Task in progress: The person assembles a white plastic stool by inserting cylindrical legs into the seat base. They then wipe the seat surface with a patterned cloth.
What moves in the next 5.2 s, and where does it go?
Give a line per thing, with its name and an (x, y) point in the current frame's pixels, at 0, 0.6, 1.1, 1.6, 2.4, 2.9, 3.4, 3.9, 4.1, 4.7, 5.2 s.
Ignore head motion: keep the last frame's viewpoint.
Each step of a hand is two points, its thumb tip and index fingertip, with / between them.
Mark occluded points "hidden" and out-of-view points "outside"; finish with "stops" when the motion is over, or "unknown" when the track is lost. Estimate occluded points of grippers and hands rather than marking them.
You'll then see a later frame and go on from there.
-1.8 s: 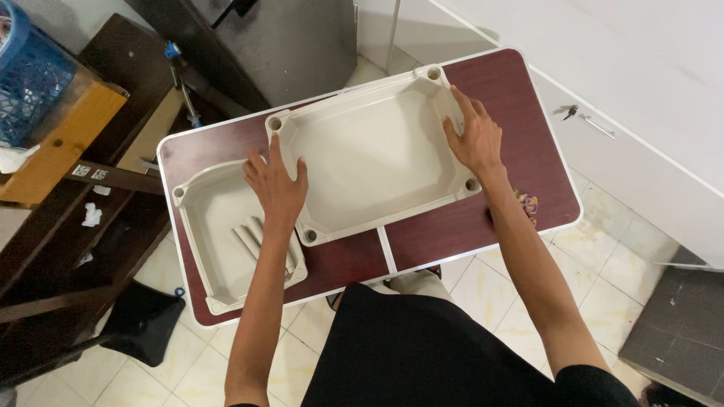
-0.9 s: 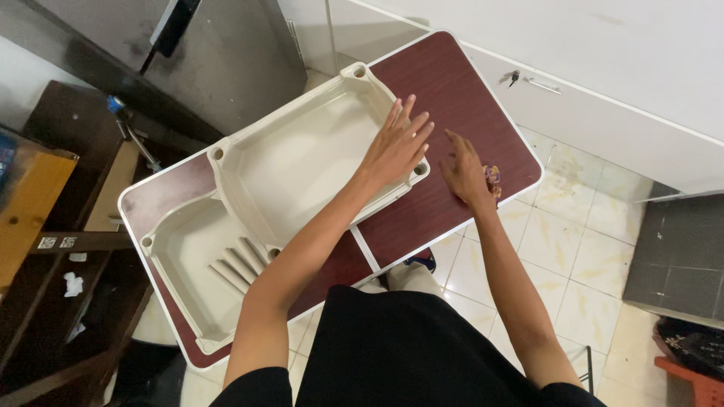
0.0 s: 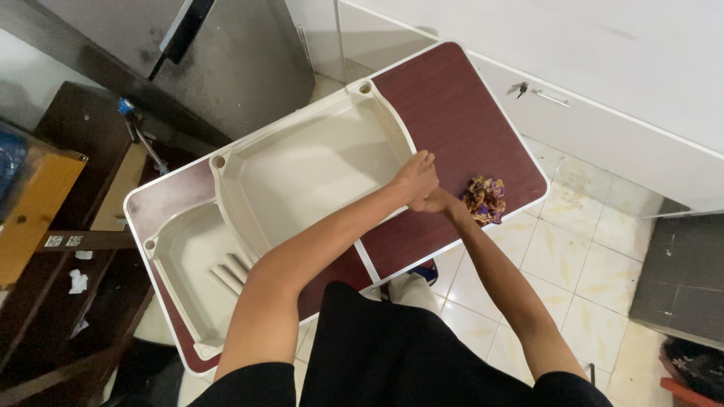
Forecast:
left hand: (414, 199)/(410, 189) (418, 186)/(415, 183) (417, 180)/(414, 180) (419, 183)/(414, 184) (417, 186)/(413, 185) (413, 178)/(409, 177) (419, 191)/(409, 180) (339, 129)/(346, 99) (284, 129)/(285, 100) (204, 174)/(186, 148) (194, 244)/(180, 226)
right hand: (411, 199)/(405, 180) (397, 192)/(400, 172) (393, 186)/(404, 165) (391, 191)/(398, 166) (389, 193)/(398, 167) (394, 196)/(395, 173) (402, 213)/(403, 189) (425, 137)/(439, 104) (418, 103)/(436, 75) (305, 130)/(311, 89) (220, 225)/(205, 185)

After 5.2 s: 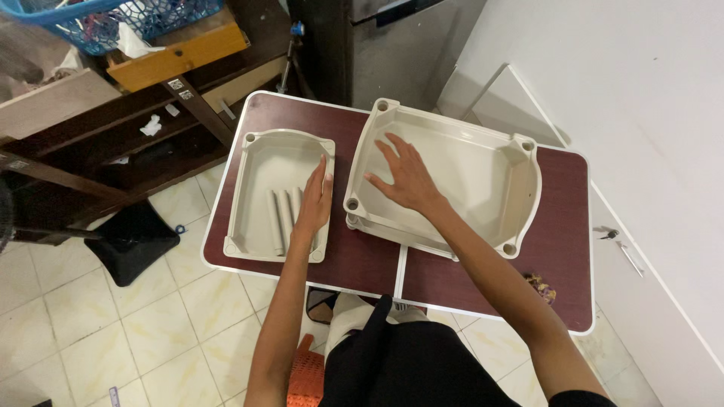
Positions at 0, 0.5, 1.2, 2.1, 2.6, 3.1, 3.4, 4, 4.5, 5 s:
left hand: (327, 177)/(322, 156) (342, 206)/(344, 192) (338, 209)/(349, 195) (360, 218)/(360, 204) (367, 216)/(362, 203) (369, 213)/(358, 197) (366, 213)/(362, 198) (362, 215)/(364, 218) (326, 175)/(334, 176) (356, 126)/(347, 106)
right hand: (366, 177)/(378, 141) (330, 211)/(328, 190) (346, 225)/(344, 202) (336, 222)/(347, 205) (336, 222)/(349, 210) (336, 216)/(349, 208) (337, 214)/(352, 207) (330, 214)/(347, 202) (331, 201)/(330, 175) (463, 150)/(487, 118)

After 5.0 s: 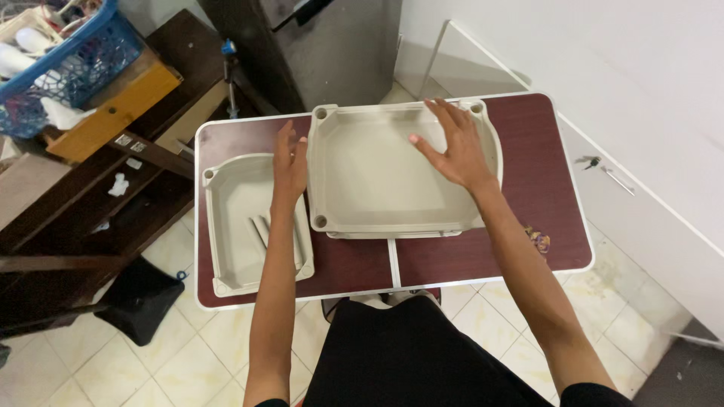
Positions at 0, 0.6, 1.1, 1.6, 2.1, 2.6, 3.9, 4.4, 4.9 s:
white plastic tray with corner holes: (404, 167) (404, 167) (408, 169) (403, 172) (401, 172) (401, 175) (408, 184) stops
left hand: (303, 139)/(290, 120) (329, 140)/(312, 108) (318, 156)/(320, 124) (316, 156)/(307, 129) (328, 139)/(321, 126) (324, 139)/(317, 128) (324, 147)/(325, 133) (325, 145)/(323, 137) (302, 129)/(300, 126)
right hand: (412, 140)/(428, 100) (484, 134)/(504, 113) (487, 143)/(493, 121) (484, 144)/(486, 122) (481, 143)/(482, 122) (479, 143)/(482, 122) (331, 147)/(336, 121) (325, 142)/(333, 120) (364, 118)/(371, 90)

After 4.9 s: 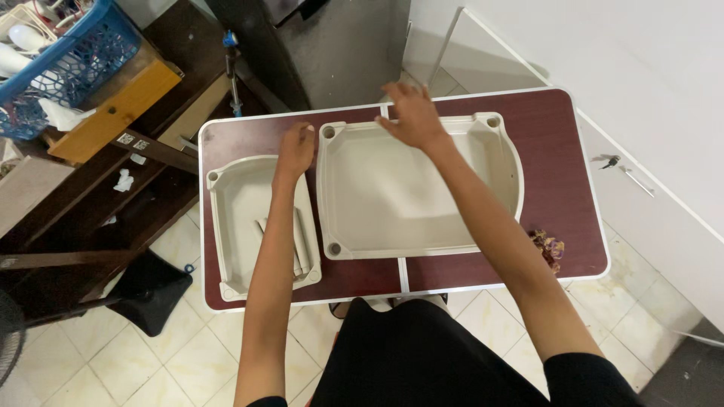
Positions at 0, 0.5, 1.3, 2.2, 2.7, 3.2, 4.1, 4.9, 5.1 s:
left hand: (312, 130)/(309, 125) (344, 148)/(329, 109) (327, 170)/(319, 134) (330, 172)/(321, 137) (326, 171)/(317, 137) (329, 172)/(321, 136) (327, 171)/(322, 137) (324, 174)/(314, 139) (320, 170)/(309, 135)
right hand: (379, 120)/(386, 89) (505, 138)/(536, 110) (508, 165)/(514, 150) (536, 178)/(513, 178) (512, 212)/(507, 188) (507, 216)/(508, 190) (511, 226)/(498, 213) (534, 203)/(504, 197) (530, 202)/(513, 193)

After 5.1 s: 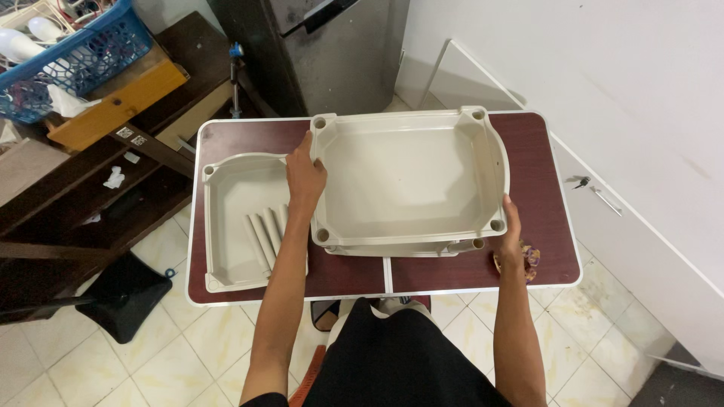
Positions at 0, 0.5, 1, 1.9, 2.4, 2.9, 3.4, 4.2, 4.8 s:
white plastic tray with corner holes: (408, 177) (410, 167) (399, 142) (272, 169) (216, 198) (230, 215) (238, 219) stops
left hand: (315, 163)/(308, 129) (313, 154)/(305, 120) (301, 153)/(286, 131) (188, 195)/(177, 172) (154, 247)/(143, 232) (180, 252)/(171, 241) (188, 252)/(183, 240) (191, 246)/(183, 234) (191, 244)/(183, 232)
right hand: (505, 201)/(491, 196) (513, 185)/(489, 178) (494, 149)/(486, 140) (331, 93)/(333, 91) (266, 167)/(274, 147) (274, 198)/(287, 177) (286, 207)/(294, 186) (283, 198)/(290, 186) (282, 203)/(288, 191)

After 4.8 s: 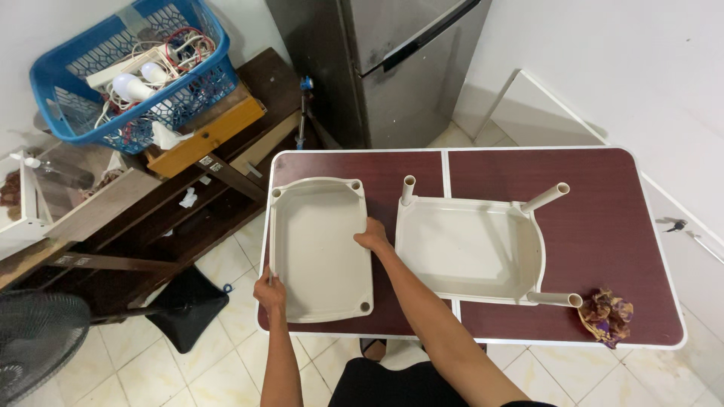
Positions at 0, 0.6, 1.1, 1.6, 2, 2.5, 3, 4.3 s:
left hand: (274, 273)/(268, 261) (277, 271)/(272, 259) (276, 272)/(267, 262) (279, 273)/(271, 261) (303, 230)/(291, 216) (420, 187)/(420, 167) (522, 219)/(530, 203) (532, 295)/(542, 280)
right hand: (356, 236)/(361, 224) (363, 227)/(368, 210) (370, 233)/(373, 217) (365, 237)/(373, 223) (370, 210)/(370, 194) (530, 198)/(540, 179) (593, 238)/(596, 228) (557, 272)/(549, 288)

